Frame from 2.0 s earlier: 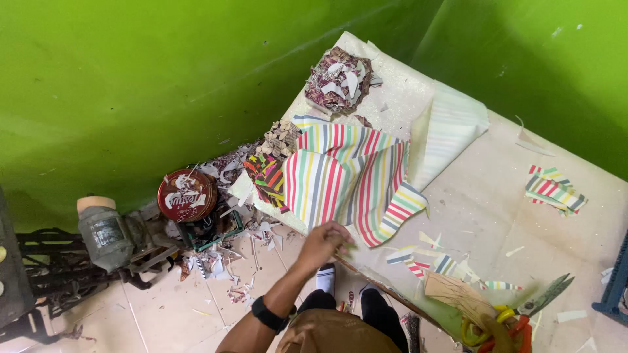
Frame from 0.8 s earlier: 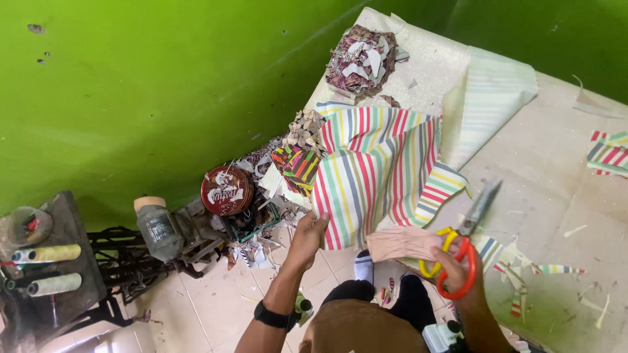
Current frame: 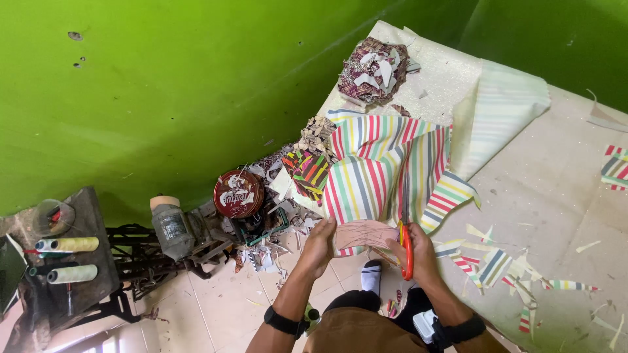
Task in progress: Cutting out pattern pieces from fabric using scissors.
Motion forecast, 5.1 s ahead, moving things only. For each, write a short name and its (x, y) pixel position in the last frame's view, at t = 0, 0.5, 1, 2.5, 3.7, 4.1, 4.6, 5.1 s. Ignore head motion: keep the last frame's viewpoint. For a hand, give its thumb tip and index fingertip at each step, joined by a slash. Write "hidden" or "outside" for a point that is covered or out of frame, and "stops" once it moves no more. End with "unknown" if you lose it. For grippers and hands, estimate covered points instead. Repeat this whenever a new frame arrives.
scissors with red and yellow handles: (404, 227) (410, 229) (433, 239) (436, 229) (438, 233) (435, 230) (437, 278) (402, 319)
left hand: (332, 218)/(344, 218) (348, 230)/(353, 228) (350, 221)/(355, 214) (349, 228)/(351, 217) (369, 260)/(370, 241) (379, 243)/(372, 233) (381, 245)/(371, 236) (378, 245)/(371, 241)
right hand: (387, 240)/(397, 235) (392, 239)/(400, 234) (414, 242)/(409, 242) (413, 233)/(416, 230) (405, 240)/(423, 236) (402, 240)/(421, 238) (427, 286)/(424, 287) (398, 336)/(391, 326)

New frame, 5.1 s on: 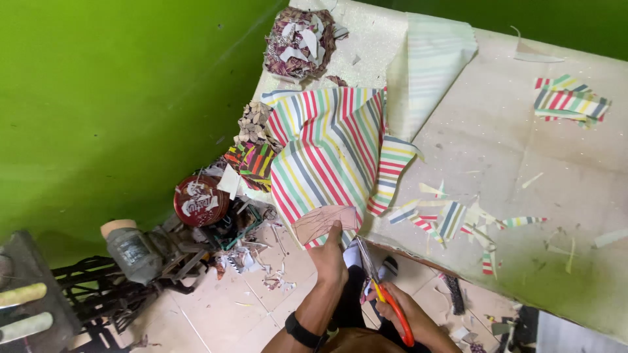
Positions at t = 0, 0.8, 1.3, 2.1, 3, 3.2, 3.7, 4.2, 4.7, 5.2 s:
scissors with red and yellow handles: (379, 287) (352, 266) (351, 268) (350, 269) (350, 265) (351, 263) (356, 263) (400, 280) (399, 240) (390, 213)
pinkish curved pattern template: (326, 222) (313, 225) (317, 228) (317, 229) (315, 229) (318, 230) (315, 231) (318, 222) (312, 218) (321, 221)
large multicolor striped fabric: (332, 157) (334, 158) (337, 160) (336, 160) (334, 158) (334, 160) (332, 161) (335, 158) (335, 151) (345, 146)
left hand: (337, 223)/(331, 220) (326, 227)/(322, 228) (329, 229)/(328, 229) (329, 231)/(324, 230) (327, 232)/(322, 230) (329, 232)/(325, 231) (328, 233)/(325, 232) (327, 223)/(321, 220) (323, 218)/(315, 213) (333, 223)/(328, 221)
right hand: (377, 306)/(370, 297) (350, 281)/(341, 271) (345, 280)/(340, 272) (343, 283)/(341, 282) (341, 280)/(343, 277) (342, 278)/(345, 274) (353, 280)/(347, 274) (419, 289)/(394, 289) (420, 235)/(397, 253) (409, 208)/(390, 228)

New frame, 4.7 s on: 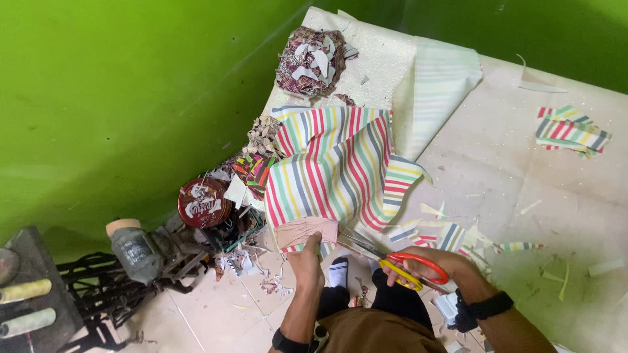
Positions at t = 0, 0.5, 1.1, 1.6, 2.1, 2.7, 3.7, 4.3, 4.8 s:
scissors with red and yellow handles: (389, 261) (383, 234) (385, 226) (381, 223) (379, 224) (375, 222) (369, 219) (369, 212) (365, 206)
pinkish curved pattern template: (307, 231) (316, 235) (320, 235) (321, 232) (321, 234) (319, 233) (323, 235) (329, 233) (331, 232)
large multicolor striped fabric: (336, 169) (345, 165) (345, 162) (340, 155) (336, 157) (333, 156) (331, 155) (330, 153) (329, 150)
left hand: (318, 233)/(311, 227) (327, 238)/(323, 236) (330, 236)/(326, 233) (330, 234)/(329, 231) (330, 234)/(321, 228) (328, 234)/(319, 227) (333, 237)/(323, 229) (339, 236)/(328, 228) (342, 236)/(331, 227)
right hand: (409, 259)/(387, 273) (401, 231)/(382, 248) (399, 228)/(387, 240) (389, 229)/(391, 236) (398, 225)/(390, 236) (391, 231)/(384, 234) (388, 232)/(381, 229) (386, 225)/(379, 222) (386, 220)/(374, 211)

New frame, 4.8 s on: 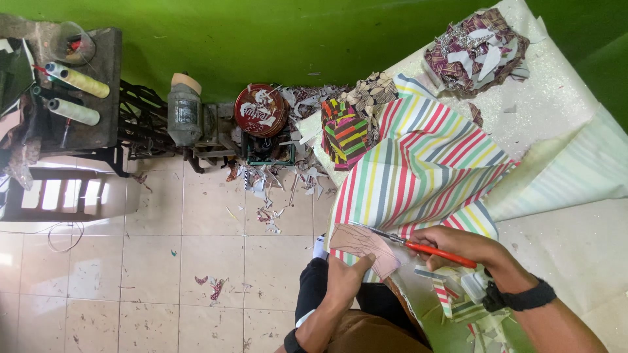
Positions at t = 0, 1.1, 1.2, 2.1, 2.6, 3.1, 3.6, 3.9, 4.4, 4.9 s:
scissors with red and yellow handles: (410, 244) (395, 253) (395, 253) (462, 266) (437, 254) (423, 250) (422, 251) (421, 253) (419, 252) (406, 249)
pinkish curved pattern template: (364, 245) (368, 254) (369, 254) (379, 257) (379, 259) (378, 259) (377, 260) (378, 260) (378, 264) (381, 268)
large multicolor striped fabric: (419, 173) (425, 177) (426, 175) (431, 165) (429, 165) (429, 164) (427, 165) (427, 165) (427, 166) (427, 172)
left hand: (372, 257)/(366, 240) (380, 267)/(373, 251) (377, 265)/(374, 254) (368, 252)/(369, 242) (367, 255)/(364, 241) (367, 255)/(363, 240) (365, 255)/(366, 245) (366, 256)/(366, 247) (367, 259)/(367, 247) (373, 262)/(373, 250)
right hand: (424, 274)/(413, 254) (391, 269)/(392, 253) (392, 269)/(392, 253) (472, 291)/(462, 279) (444, 275)/(436, 263) (431, 272)/(427, 261) (428, 273)/(432, 264) (428, 276)/(428, 267) (429, 278)/(426, 263) (420, 276)/(414, 259)

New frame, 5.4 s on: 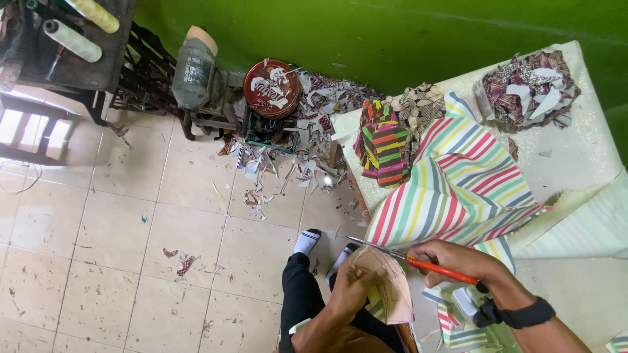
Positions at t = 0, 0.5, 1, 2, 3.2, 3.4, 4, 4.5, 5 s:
scissors with red and yellow handles: (412, 261) (413, 254) (450, 304) outside outside outside outside outside outside
pinkish curved pattern template: (389, 278) (387, 274) (388, 254) outside outside outside outside outside outside
left hand: (383, 270)/(384, 260) (383, 268)/(383, 256) (382, 243)/(387, 234) outside outside outside outside outside outside
right hand: (423, 291)/(420, 272) (419, 292)/(406, 265) (445, 332)/(459, 319) outside outside outside outside outside outside

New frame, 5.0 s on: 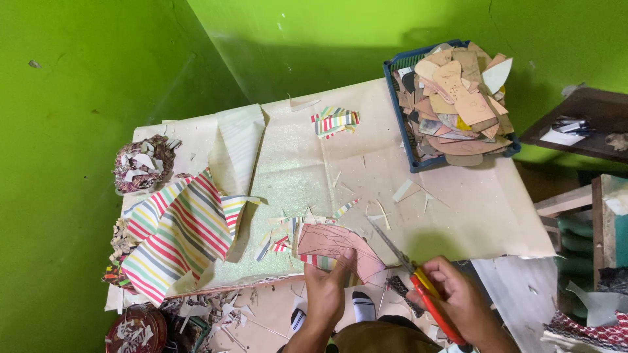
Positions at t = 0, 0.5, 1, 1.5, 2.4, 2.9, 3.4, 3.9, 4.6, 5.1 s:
scissors with red and yellow handles: (414, 275) (419, 277) (422, 277) (419, 273) (385, 278) (385, 277) (384, 275) (384, 275) (390, 282) (382, 281)
pinkish curved pattern template: (343, 247) (338, 245) (340, 248) (342, 255) (335, 258) (330, 258) (328, 260) (326, 260) (335, 266) (335, 269)
left hand: (352, 251)/(355, 250) (345, 249)/(345, 242) (346, 253)/(344, 247) (352, 261)/(349, 250) (342, 261)/(343, 253) (337, 260)/(339, 250) (339, 261)/(337, 248) (336, 263)/(335, 248) (339, 268)/(335, 258) (342, 271)/(341, 260)
right hand: (411, 300)/(417, 282) (419, 305)/(425, 282) (417, 301)/(426, 279) (414, 298)/(421, 276) (381, 301)/(401, 263) (375, 303)/(400, 260) (371, 302)/(397, 258) (378, 299)/(399, 259) (387, 310)/(400, 263) (374, 312)/(394, 264)

